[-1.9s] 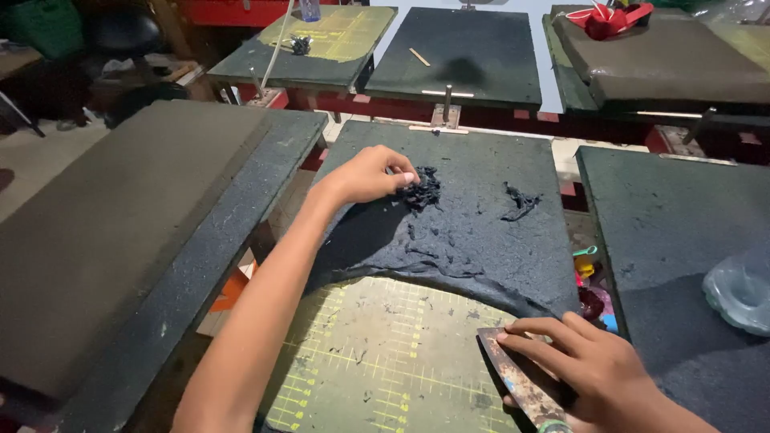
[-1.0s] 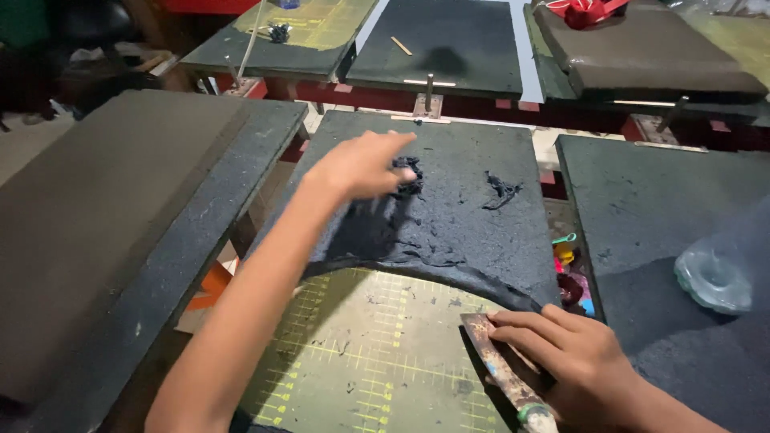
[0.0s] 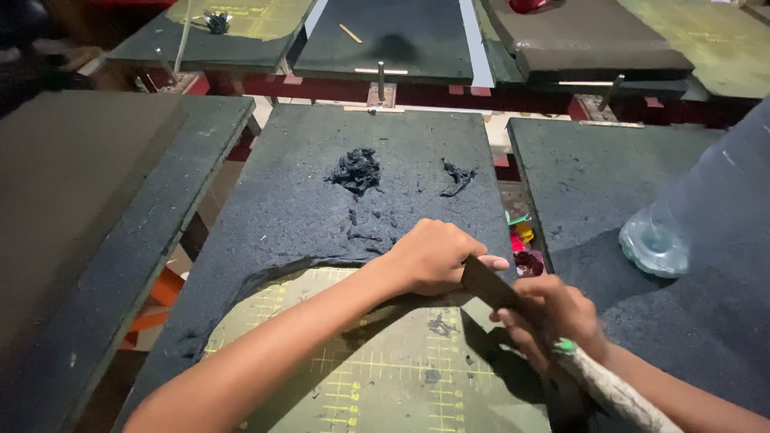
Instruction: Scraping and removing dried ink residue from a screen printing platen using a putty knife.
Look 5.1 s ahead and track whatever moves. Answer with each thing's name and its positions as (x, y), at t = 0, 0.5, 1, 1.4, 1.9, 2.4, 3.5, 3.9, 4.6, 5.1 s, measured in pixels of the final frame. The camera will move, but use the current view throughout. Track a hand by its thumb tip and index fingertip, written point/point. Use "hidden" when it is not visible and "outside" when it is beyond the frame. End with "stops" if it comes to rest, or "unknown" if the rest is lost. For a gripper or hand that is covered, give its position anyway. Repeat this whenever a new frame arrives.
rusty putty knife with white handle: (547, 334) (509, 374) (497, 370) (496, 367) (494, 364) (495, 368) (492, 366) (490, 369) (479, 374) (476, 369)
dark rubbery layer of dried ink: (379, 244) (379, 243) (374, 240) (378, 234) (377, 235) (376, 237) (376, 245) (378, 249) (376, 252) (387, 262)
left hand: (502, 268)/(469, 273) (504, 262)/(449, 264) (496, 268)/(451, 269) (489, 288)/(461, 280) (490, 274)/(469, 277) (490, 269)/(468, 272) (488, 268)/(471, 268) (490, 272)/(466, 264) (499, 277)/(470, 277) (434, 218)/(395, 224)
right hand: (506, 323)/(511, 300) (487, 332)/(462, 324) (486, 333)/(457, 322) (483, 330)/(456, 318) (491, 322)/(460, 315) (495, 338)/(474, 322) (509, 372)/(513, 348) (514, 358)/(503, 338) (495, 364)/(503, 356) (491, 375)/(501, 354)

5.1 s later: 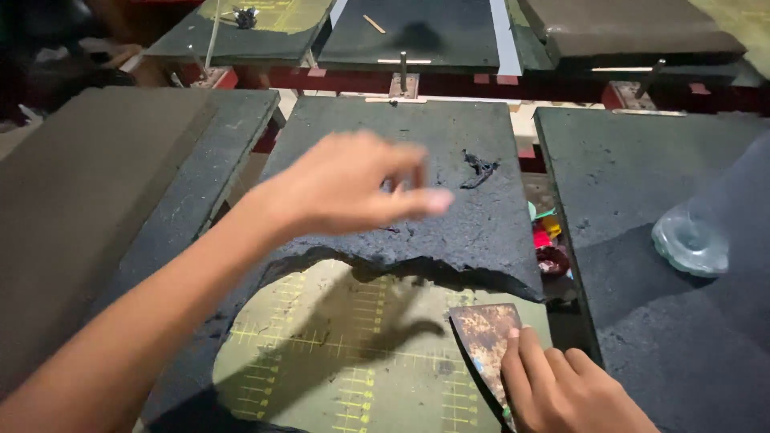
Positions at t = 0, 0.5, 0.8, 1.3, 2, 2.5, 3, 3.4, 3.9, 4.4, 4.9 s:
rusty putty knife with white handle: (492, 361) (496, 359) (488, 357) (420, 381) (453, 284) (416, 203) (465, 349) (427, 356) (421, 355) (404, 324) (436, 325)
dark rubbery layer of dried ink: (403, 250) (396, 244) (387, 243) (364, 255) (347, 234) (326, 236) (326, 236) (422, 243) (413, 237) (409, 237) (405, 236)
left hand: (450, 207)/(412, 213) (384, 251)/(371, 255) (378, 236)/(363, 243) (337, 235)/(312, 240) (312, 230)/(305, 237) (274, 191)/(305, 196) (363, 282)/(368, 240) (414, 253)/(399, 248) (411, 240)/(397, 241) (409, 238)/(401, 239) (407, 234)/(401, 238)
right hand: (508, 367)/(519, 347) (500, 393)/(518, 351) (504, 405)/(498, 339) (458, 396)/(425, 364) (436, 283)/(402, 251) (389, 225)/(386, 201) (476, 325)/(444, 328) (433, 346)/(417, 330) (430, 349)/(410, 327) (401, 310)/(379, 291) (466, 337)/(432, 309)

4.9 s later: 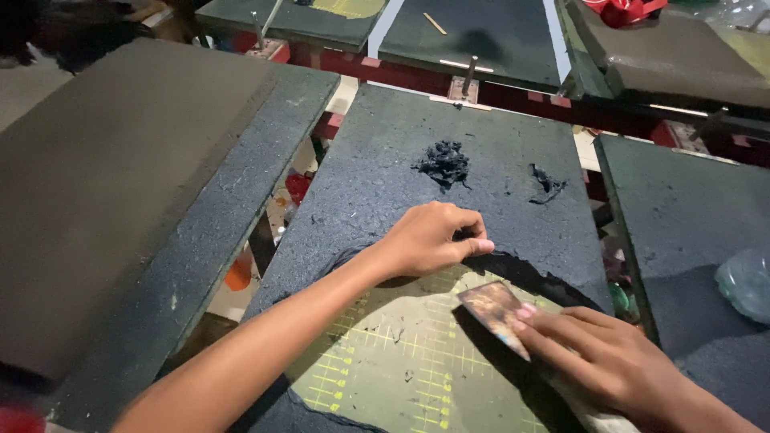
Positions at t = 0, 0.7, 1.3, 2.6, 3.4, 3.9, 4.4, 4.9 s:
rusty putty knife with white handle: (522, 344) (557, 351) (543, 375) (557, 382) (551, 354) (502, 369) (412, 330) (438, 311)
dark rubbery layer of dried ink: (498, 248) (498, 248) (505, 253) (507, 253) (459, 247) (447, 249) (443, 237) (431, 235)
left hand: (490, 246)/(477, 248) (490, 244)/(479, 251) (493, 235)/(470, 253) (516, 274)/(472, 235) (378, 277)/(364, 246) (368, 244)/(342, 252) (364, 247)/(353, 244) (368, 242)/(354, 242)
right hand: (556, 361)/(520, 327) (567, 342)/(532, 315) (556, 382)/(546, 358) (588, 366)/(550, 345) (561, 340)/(538, 319) (500, 345)/(459, 319) (391, 296)/(371, 298) (421, 284)/(404, 277)

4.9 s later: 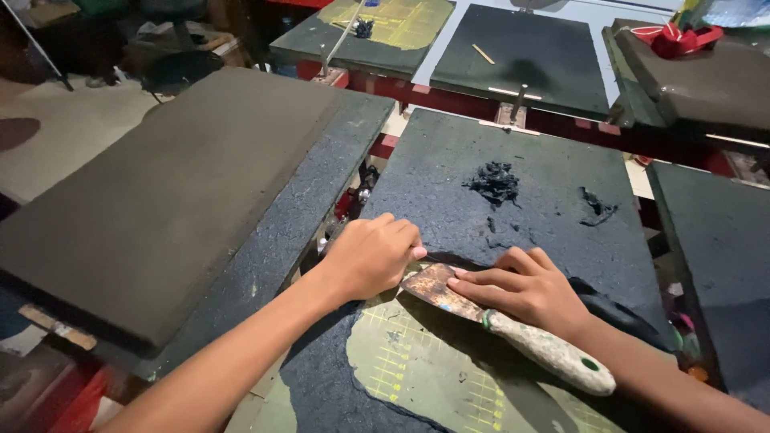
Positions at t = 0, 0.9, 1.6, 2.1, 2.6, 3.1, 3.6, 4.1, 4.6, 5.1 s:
rusty putty knife with white handle: (487, 319) (538, 350) (532, 373) (540, 357) (521, 327) (512, 291) (438, 314) (451, 295) (438, 307) (479, 288)
dark rubbery layer of dried ink: (481, 248) (475, 255) (488, 260) (494, 262) (500, 256) (441, 248) (472, 258) stops
left hand: (421, 251)/(407, 250) (440, 255)/(439, 227) (438, 241)/(419, 252) (435, 240)/(425, 237) (411, 268)/(389, 257) (402, 244)/(380, 256) (399, 246)/(383, 255) (399, 246)/(383, 255) (402, 242)/(380, 254) (394, 241)/(371, 249)
right hand: (471, 292)/(455, 284) (510, 328)/(486, 297) (514, 337)/(493, 322) (513, 346)/(509, 326) (495, 365)/(502, 299) (552, 291)/(497, 266) (475, 347)/(435, 314) (497, 314)/(452, 291) (483, 336)/(433, 304) (561, 342)/(489, 287)

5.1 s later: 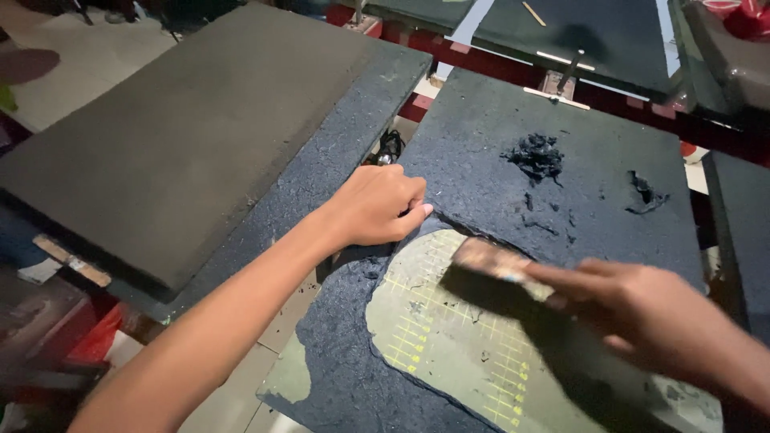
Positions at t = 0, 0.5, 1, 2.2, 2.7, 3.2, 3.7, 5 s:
rusty putty knife with white handle: (511, 266) (501, 260) (495, 261) (498, 299) (466, 283) (473, 276) (500, 255) (509, 261)
left hand: (427, 207)/(401, 213) (427, 209)/(401, 210) (427, 207)/(402, 209) (464, 227)/(428, 222) (457, 210)/(415, 218) (454, 205)/(411, 219) (452, 203)/(408, 218) (449, 199)/(407, 217)
right hand: (595, 332)/(525, 267) (550, 295)/(504, 255) (551, 305)/(502, 258) (550, 353)/(504, 293) (495, 323)/(466, 275) (532, 319)/(483, 273) (544, 292)/(508, 251) (549, 299)/(519, 259)

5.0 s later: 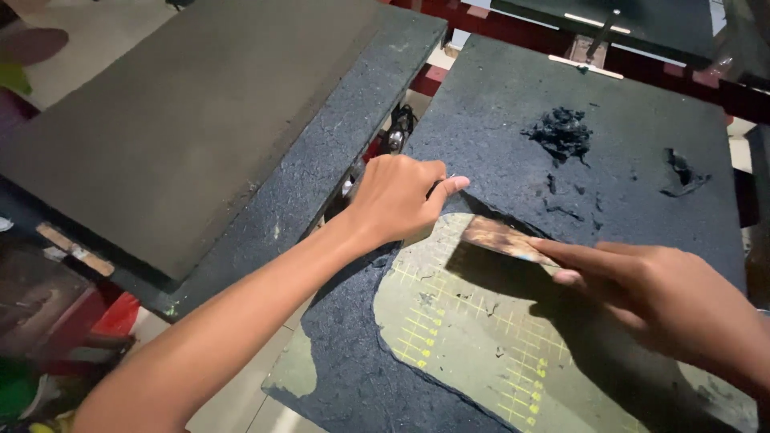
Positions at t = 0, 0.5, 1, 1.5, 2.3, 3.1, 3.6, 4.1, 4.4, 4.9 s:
rusty putty knife with white handle: (527, 248) (481, 259) (473, 262) (591, 283) (696, 246) (742, 226) outside outside (628, 381) (684, 347)
dark rubbery layer of dried ink: (527, 216) (524, 215) (526, 215) (538, 219) (571, 233) (554, 213) (578, 210) (552, 202) (547, 199) (542, 202)
left hand: (462, 182)/(417, 200) (462, 178)/(416, 197) (462, 177)/(416, 198) (464, 175)/(417, 194) (520, 228)/(511, 208) (693, 283)/(662, 241) (733, 294)/(660, 265) (715, 273)/(644, 244) (717, 275)/(652, 242) (715, 276)/(653, 243)
right hand: (570, 290)/(538, 246) (512, 308)/(483, 252) (510, 297)/(480, 257) (638, 327)/(602, 284) (719, 288)/(674, 262) (688, 266)/(696, 244) (725, 255)/(736, 243) outside outside/(652, 391) (707, 408)/(701, 369)

